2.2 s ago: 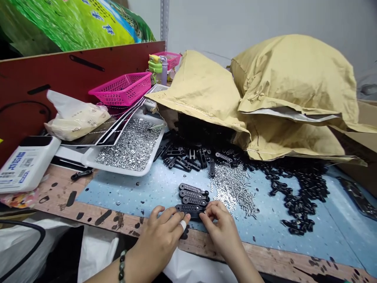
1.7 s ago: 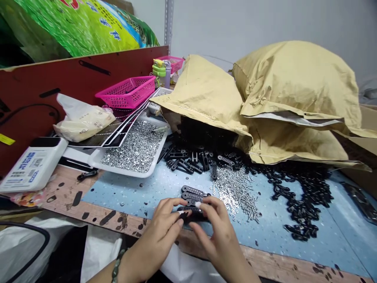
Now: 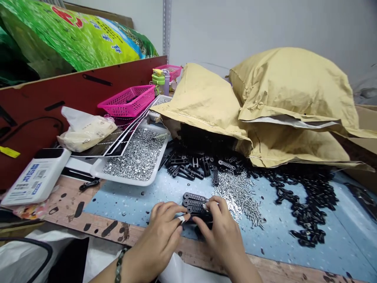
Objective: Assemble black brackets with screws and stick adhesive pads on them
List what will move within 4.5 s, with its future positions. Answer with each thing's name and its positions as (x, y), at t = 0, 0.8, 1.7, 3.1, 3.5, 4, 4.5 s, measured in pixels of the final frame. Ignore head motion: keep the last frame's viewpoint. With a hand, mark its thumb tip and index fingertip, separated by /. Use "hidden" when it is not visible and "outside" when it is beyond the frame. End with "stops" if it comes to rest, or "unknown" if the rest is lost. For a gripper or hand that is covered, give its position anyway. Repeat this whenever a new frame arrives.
sheet of black adhesive pads: hidden hidden hidden (151, 265) outside outside hidden
left hand: (178, 225)/(194, 213) (180, 228)/(195, 213) (189, 226)/(199, 214) (158, 261)/(169, 240) outside outside outside
right hand: (196, 215)/(201, 210) (203, 204)/(206, 214) (197, 215)/(195, 220) (205, 213)/(210, 211) outside outside outside/(192, 270)

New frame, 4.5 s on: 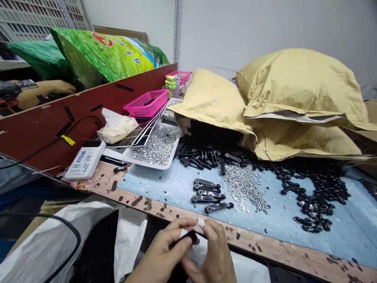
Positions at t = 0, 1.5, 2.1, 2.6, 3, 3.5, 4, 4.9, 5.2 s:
black perforated bracket: (206, 188) (206, 188) (206, 188) (206, 188) (206, 188) (207, 188) (207, 188) (197, 189) (196, 187)
black perforated bracket: (210, 193) (210, 193) (210, 193) (210, 193) (210, 193) (208, 194) (206, 194) (198, 196) (200, 196)
left hand: (191, 239)/(198, 247) (193, 186)/(200, 182) (196, 184)/(203, 180) (200, 189)/(206, 181) (198, 192)/(207, 178) (201, 201)/(208, 176) (203, 200)/(207, 174) (198, 197)/(202, 181) (198, 194)/(198, 173)
right hand: (192, 244)/(203, 222) (211, 174)/(210, 183) (209, 177)/(214, 184) (214, 186)/(208, 183) (219, 186)/(212, 180) (206, 197)/(211, 178) (216, 196)/(214, 179) (212, 181)/(211, 175) (219, 192)/(215, 191)

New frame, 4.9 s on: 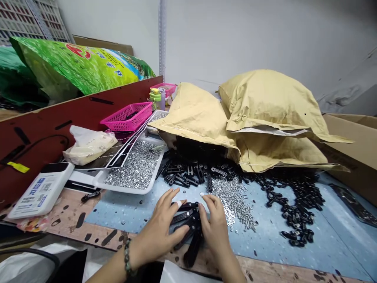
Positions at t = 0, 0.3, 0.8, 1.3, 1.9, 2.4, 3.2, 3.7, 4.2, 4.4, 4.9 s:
black perforated bracket: (187, 233) (186, 229) (184, 225) stops
black perforated bracket: (194, 246) (195, 242) (196, 237) (184, 237) (182, 238) (185, 237) stops
short strip of black adhesive pads: hidden hidden hidden hidden hidden hidden hidden outside (162, 280) (171, 276) (170, 256)
black adhesive pad: hidden hidden (217, 235) (185, 235) (182, 237) (185, 236) stops
left hand: (183, 225)/(188, 205) (183, 223)/(183, 197) (181, 249)/(189, 250) (171, 240)/(175, 237) (164, 252)/(177, 244) (160, 266)/(173, 246) outside outside outside/(179, 282) (165, 275)/(177, 254) (153, 258)/(174, 243)
right hand: (198, 204)/(197, 197) (205, 221)/(200, 221) (223, 231)/(223, 240) (193, 235)/(192, 240) (186, 230)/(185, 235) (192, 243)/(194, 231) outside outside outside/(179, 259) (184, 279)/(178, 260) (172, 271)/(169, 270)

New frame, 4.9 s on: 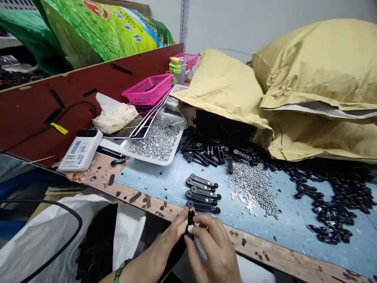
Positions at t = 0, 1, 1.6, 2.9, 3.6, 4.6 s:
short strip of black adhesive pads: (190, 222) (192, 220) (183, 208) hidden (186, 196) hidden
left hand: (175, 221)/(192, 212) (192, 227)/(202, 227) (176, 212)/(187, 199) (180, 219)/(197, 203) (179, 194)/(189, 194) (189, 210)/(198, 195)
right hand: (192, 235)/(189, 234) (211, 227)/(205, 233) (206, 250)/(202, 212) (204, 192)/(205, 202) (201, 195)/(198, 188) (205, 185)/(205, 190)

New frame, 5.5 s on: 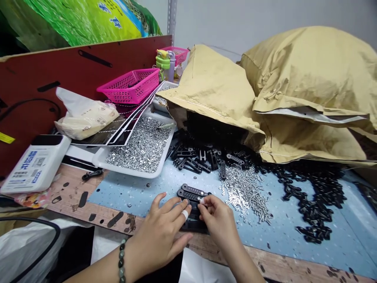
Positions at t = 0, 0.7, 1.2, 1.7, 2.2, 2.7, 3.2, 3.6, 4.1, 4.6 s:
black adhesive pad: hidden hidden hidden hidden hidden hidden hidden outside (193, 189) (191, 189)
left hand: (188, 232)/(194, 210) (188, 227)/(196, 208) (166, 206)/(177, 184) (172, 212)/(185, 198) (174, 213)/(184, 199) (170, 228)/(183, 207) outside outside (184, 186)/(188, 179) (187, 187)/(191, 185)
right hand: (199, 203)/(200, 207) (202, 202)/(205, 200) (197, 212)/(193, 211) (191, 192)/(191, 196) (191, 192)/(191, 197) (204, 195)/(212, 189) outside outside (201, 186)/(206, 196) (198, 186)/(203, 194)

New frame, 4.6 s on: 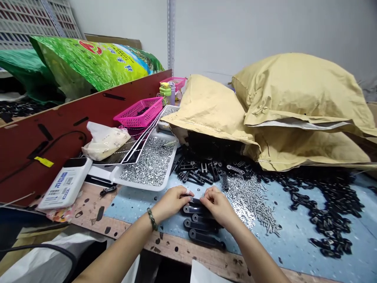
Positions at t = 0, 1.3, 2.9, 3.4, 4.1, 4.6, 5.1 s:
black perforated bracket: (196, 201) (204, 206) hidden hidden hidden hidden hidden
black adhesive pad: (196, 200) (204, 205) hidden hidden hidden hidden hidden
black bracket arm: hidden hidden (203, 184) (225, 216) (225, 229) (198, 194) (215, 211)
small black hinge link: hidden hidden hidden (306, 201) (239, 235) (209, 190) (223, 218)
left hand: (192, 198)/(195, 197) (200, 200)/(204, 199) unknown
right hand: (202, 197)/(207, 204) (213, 195)/(221, 187) (200, 190)/(199, 183) (303, 197)/(298, 198) (245, 239)/(238, 238) (223, 203)/(218, 205) (227, 218)/(223, 215)

